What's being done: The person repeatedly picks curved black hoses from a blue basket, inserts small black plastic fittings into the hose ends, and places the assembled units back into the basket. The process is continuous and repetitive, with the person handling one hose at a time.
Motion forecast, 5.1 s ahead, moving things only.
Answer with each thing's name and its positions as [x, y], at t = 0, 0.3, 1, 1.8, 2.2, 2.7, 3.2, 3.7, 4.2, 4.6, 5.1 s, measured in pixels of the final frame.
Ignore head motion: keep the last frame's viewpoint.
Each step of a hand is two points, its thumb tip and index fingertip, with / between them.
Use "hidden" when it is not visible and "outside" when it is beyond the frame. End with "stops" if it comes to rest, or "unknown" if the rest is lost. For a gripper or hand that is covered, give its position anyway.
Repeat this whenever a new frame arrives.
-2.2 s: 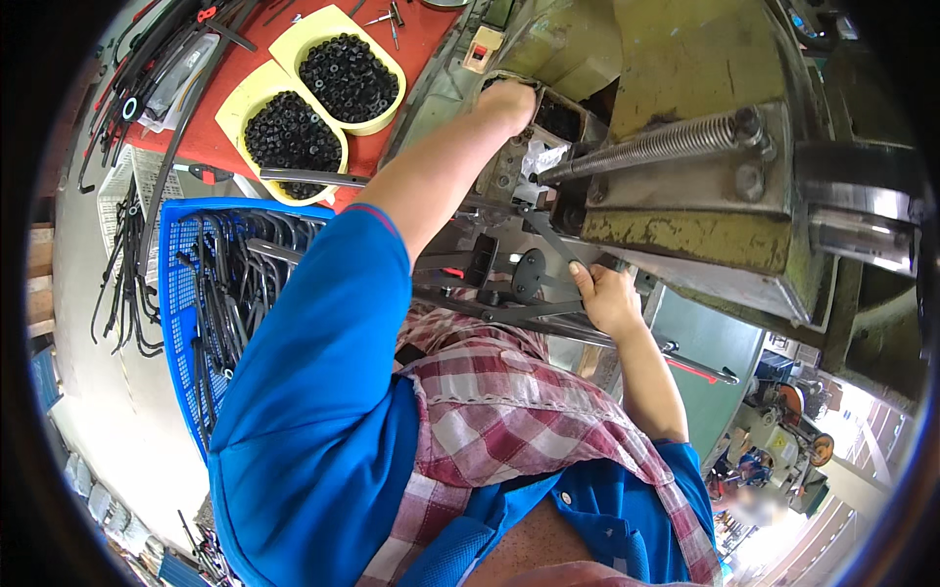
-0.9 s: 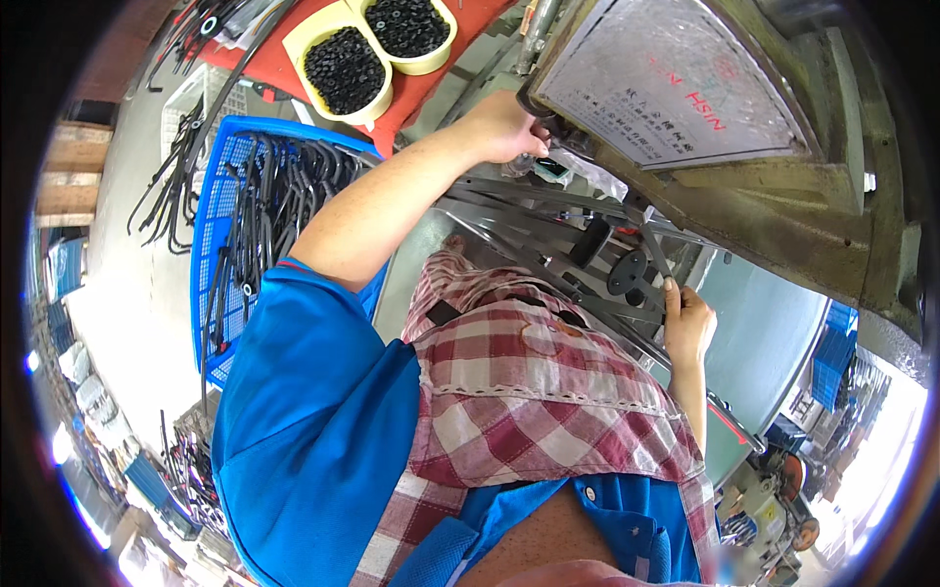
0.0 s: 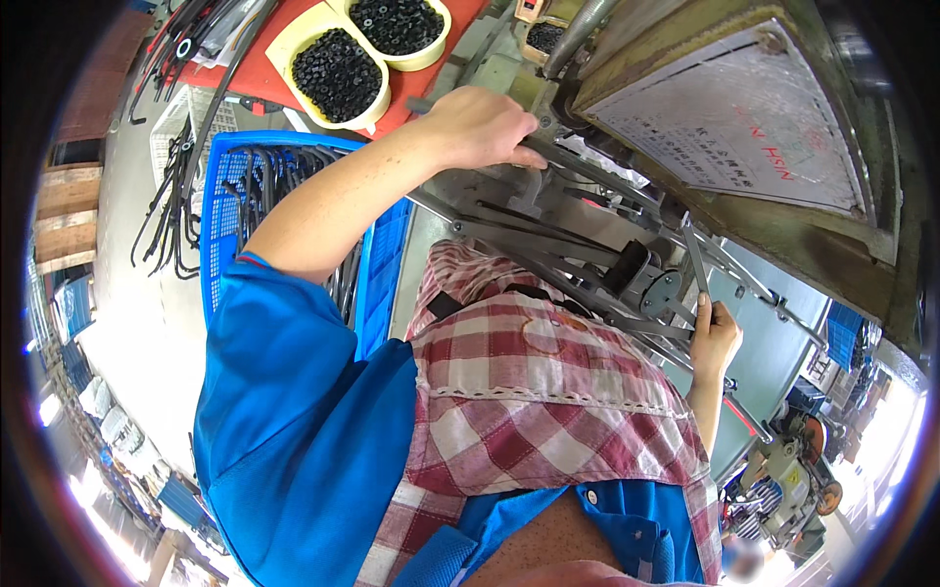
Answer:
black folding tube frame with round plate: [646, 271] [650, 263] [644, 248] [660, 241] [642, 232] [652, 247] [651, 249] [660, 250] [646, 246] [638, 242] [641, 217]
small black plastic fitting: hidden hidden hidden [366, 89] [448, 80] [614, 159] hidden hidden hidden hidden hidden
left hand: [538, 165]/[506, 137] [565, 152]/[555, 126] [580, 161]/[561, 133] [366, 97]/[365, 84] [449, 87]/[456, 72] [611, 180]/[600, 160] [559, 254]/[550, 237] [549, 267]/[546, 267] [594, 159]/[587, 155] [573, 149]/[568, 125] [585, 156]/[571, 123]
right hand: [702, 293]/[708, 324] [704, 298]/[705, 330] [707, 287]/[704, 315] [738, 254]/[747, 253] [655, 83]/[654, 77] [647, 82]/[650, 75] [636, 93]/[636, 89] [626, 118]/[628, 110] [623, 153]/[624, 135] [591, 148]/[594, 132] [599, 145]/[593, 130]

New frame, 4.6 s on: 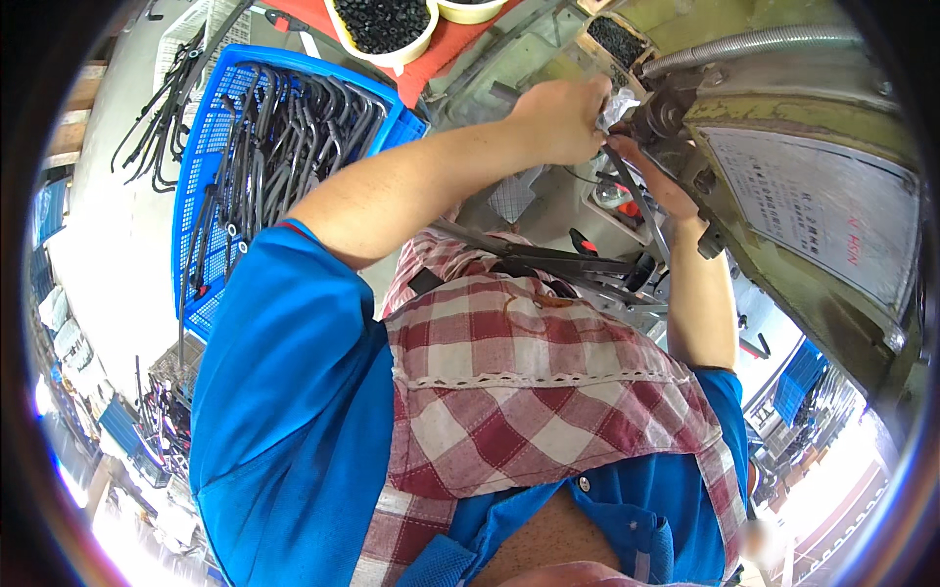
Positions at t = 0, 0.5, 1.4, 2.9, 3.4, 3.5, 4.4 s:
black folding tube frame with round plate: [639, 242] [646, 220] [632, 243] [663, 255] stops
left hand: [598, 135]/[599, 111] [606, 145]/[601, 111] [562, 199]/[558, 201] [613, 125]/[604, 123] [625, 139]/[589, 157] [627, 141]/[591, 167] [652, 174]/[640, 180]
right hand: [620, 139]/[626, 124] [625, 139]/[621, 123] [608, 147]/[613, 131] [615, 308]/[640, 306] [611, 319]/[636, 312] [614, 319]/[639, 312] [619, 318]/[641, 311]

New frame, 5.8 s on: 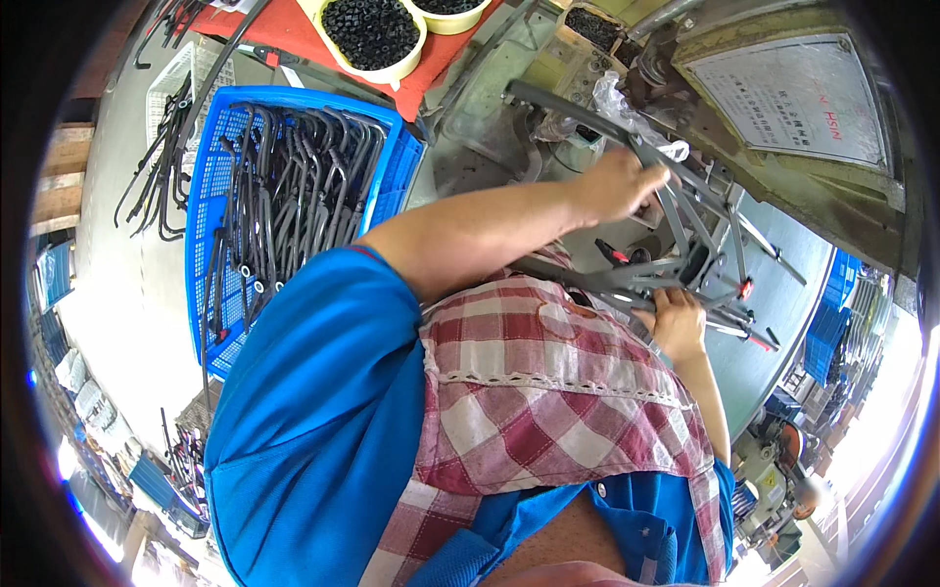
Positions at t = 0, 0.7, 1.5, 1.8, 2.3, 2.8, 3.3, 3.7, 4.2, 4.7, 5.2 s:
black folding tube frame with round plate: [683, 249] [771, 298] hidden hidden hidden hidden [774, 262] [774, 262] [774, 262] [774, 262] hidden
black curved tube assembly with red latch: hidden hidden hidden hidden [340, 217] [345, 231] [352, 268] [517, 237] [573, 242] [559, 214] [591, 154]
left hand: [666, 174]/[673, 190] [704, 277]/[697, 273] [363, 222]/[367, 224] [340, 213]/[336, 204] [354, 190]/[355, 188] [371, 204]/[362, 197] [356, 272]/[343, 242] [564, 310]/[570, 220] [488, 219]/[483, 201] [621, 240]/[612, 230] [543, 139]/[545, 127]
right hand: [637, 315]/[660, 297] [735, 250]/[741, 248] [635, 44]/[642, 44] [664, 59]/[668, 57] [666, 121]/[672, 125] [656, 119]/[660, 128] [554, 179]/[567, 164] [545, 236]/[550, 210] [697, 256]/[680, 255] [639, 254]/[655, 228] [678, 228]/[690, 220]

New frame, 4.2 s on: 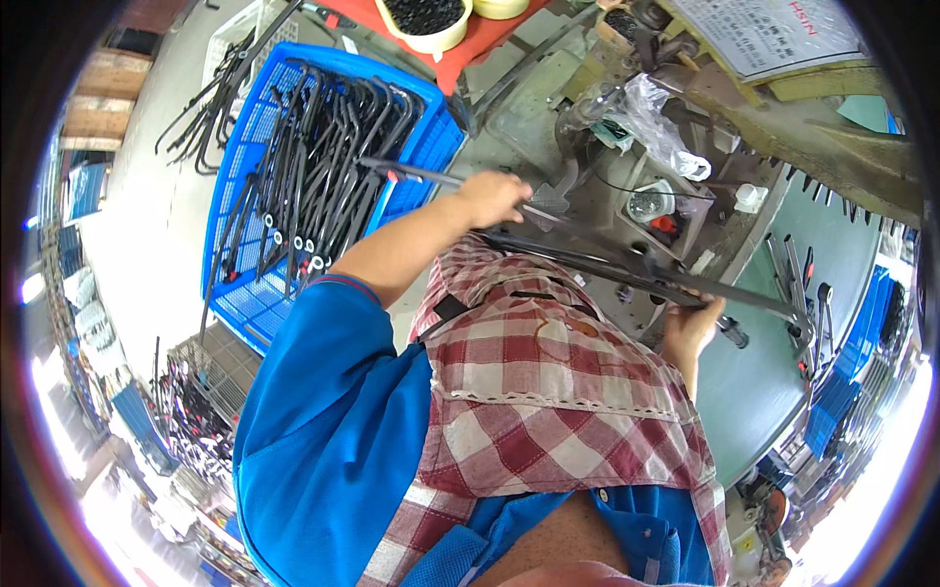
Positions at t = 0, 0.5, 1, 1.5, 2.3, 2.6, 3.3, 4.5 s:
black curved tube assembly with red latch: [602, 257] [594, 221] [635, 162] [673, 151] [645, 152] [664, 162] [654, 159] [661, 239]
left hand: [522, 218]/[521, 199] [651, 259]/[644, 248] [589, 141]/[592, 130] [641, 135]/[625, 115] [624, 153]/[612, 122] [650, 161]/[643, 122] [640, 135]/[630, 139] [506, 246]/[502, 235]
right hand: [723, 294]/[707, 291] [667, 277]/[687, 253] [710, 257]/[723, 252] [730, 255]/[746, 247] [707, 242]/[723, 233] [715, 246]/[735, 237] [709, 238]/[723, 232] [646, 251]/[658, 247]

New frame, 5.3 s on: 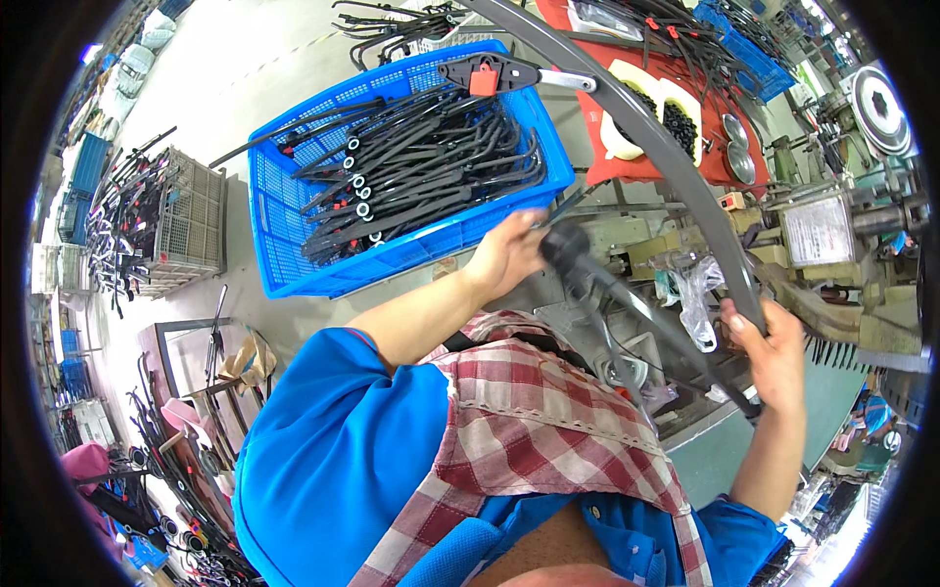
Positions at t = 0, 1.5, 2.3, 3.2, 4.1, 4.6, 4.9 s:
black curved tube assembly with red latch: [676, 249] [398, 43] [398, 61] hidden hidden hidden hidden
black bent tube assembly with round hinge: hidden hidden hidden [454, 192] [433, 169] [455, 247] [478, 250]
left hand: [528, 215]/[547, 213] [395, 66]/[385, 51] [418, 95]/[420, 91] [466, 165]/[464, 158] [422, 145]/[419, 137] [461, 220]/[474, 205] [456, 212]/[461, 208]
right hand: [729, 316]/[728, 309] [560, 59]/[580, 47] [559, 60]/[581, 44] [560, 59]/[582, 42] [525, 94]/[534, 81] [458, 226]/[464, 217] [547, 246]/[550, 241]

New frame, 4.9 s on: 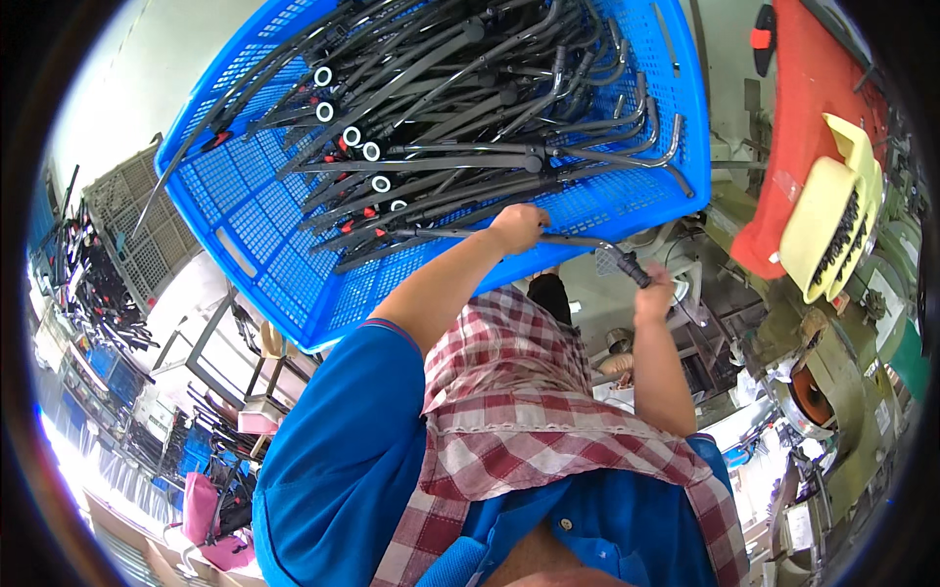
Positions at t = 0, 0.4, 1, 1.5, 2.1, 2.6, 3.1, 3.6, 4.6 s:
black bent tube assembly with round hinge: [551, 239] [527, 199] [527, 199] hidden hidden hidden hidden hidden hidden
black curved tube assembly with red latch: hidden [444, 156] [510, 233] [597, 404] [666, 422] [738, 428] [754, 423] [765, 413] [746, 374]
black tube assembly with white ring: hidden hidden [508, 262] [632, 487] [651, 530] [698, 524] stops
left hand: [537, 232]/[542, 218] [481, 122]/[468, 84] [490, 262]/[497, 201] [584, 413]/[631, 405] [672, 437]/[675, 432] [740, 430]/[750, 419] [759, 423]/[768, 409] [766, 419]/[777, 405] [833, 257]/[828, 244]
right hand: [646, 278]/[650, 268] [595, 159]/[604, 141] [581, 304]/[601, 303] [644, 465]/[670, 441] [651, 489]/[662, 476] [686, 494]/[701, 482] [730, 454]/[735, 454] [734, 448]/[741, 442] [734, 416]/[742, 414]

